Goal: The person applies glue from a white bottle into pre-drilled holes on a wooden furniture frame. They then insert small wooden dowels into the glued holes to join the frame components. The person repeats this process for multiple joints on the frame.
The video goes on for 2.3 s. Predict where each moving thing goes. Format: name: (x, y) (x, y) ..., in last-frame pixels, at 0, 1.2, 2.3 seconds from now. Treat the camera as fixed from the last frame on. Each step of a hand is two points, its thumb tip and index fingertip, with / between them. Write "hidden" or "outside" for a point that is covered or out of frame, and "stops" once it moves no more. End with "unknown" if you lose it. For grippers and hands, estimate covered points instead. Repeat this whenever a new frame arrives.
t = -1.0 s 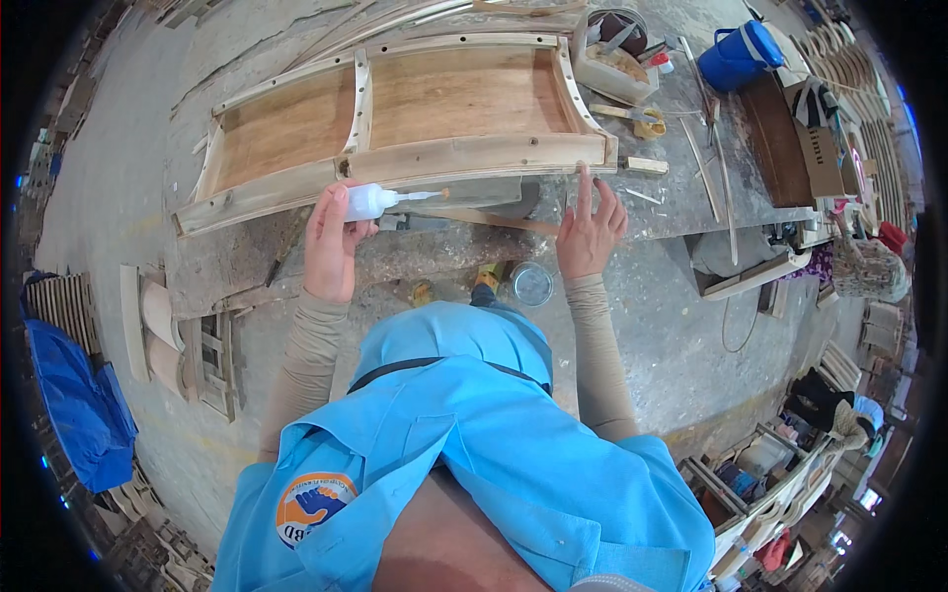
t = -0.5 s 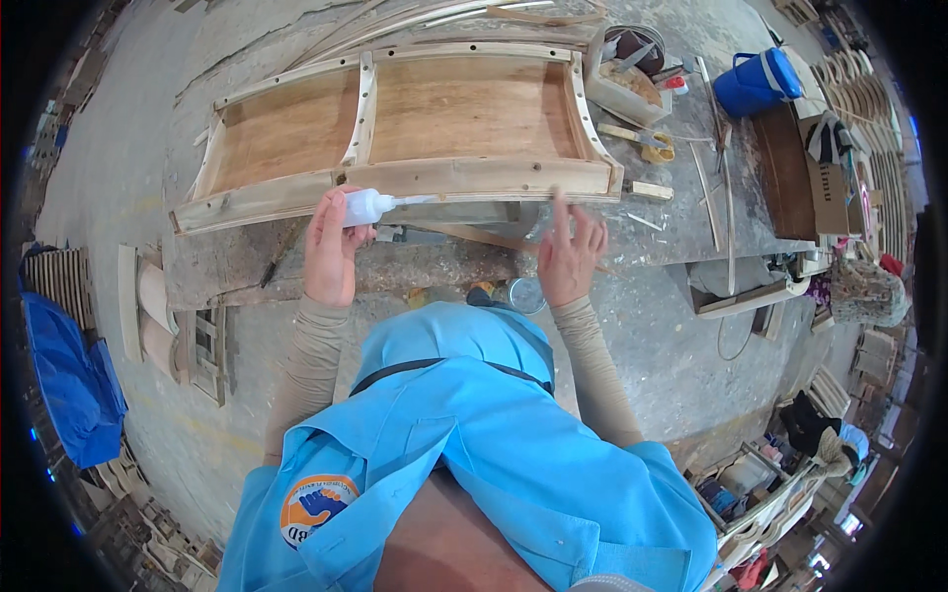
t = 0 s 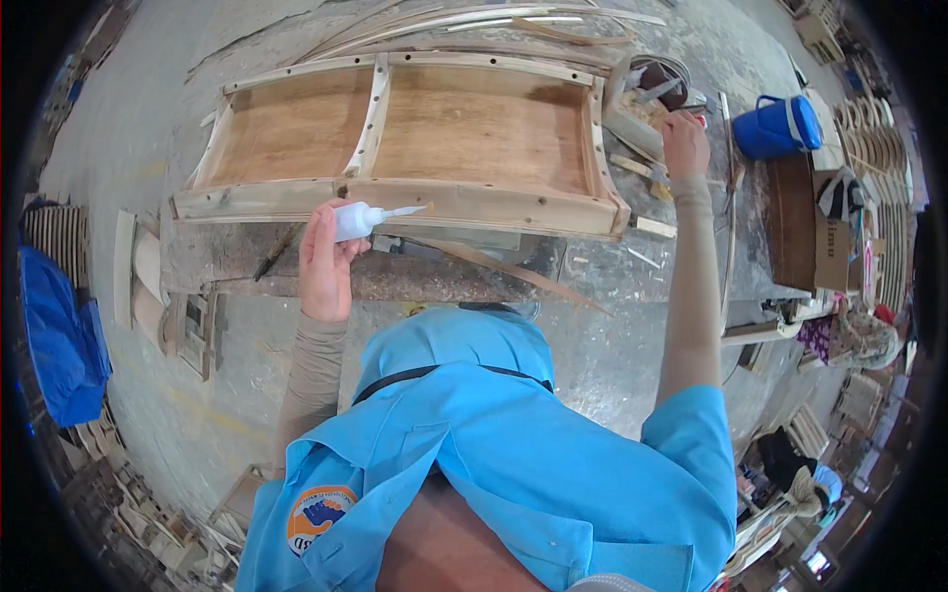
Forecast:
white glue bottle with nozzle: (357, 221) (364, 216) (339, 251)
left hand: (321, 212)/(348, 203) (334, 204)/(358, 202) (314, 236)/(336, 234)
right hand: (666, 125)/(666, 125) (577, 245)/(581, 242) (518, 256)/(547, 224)

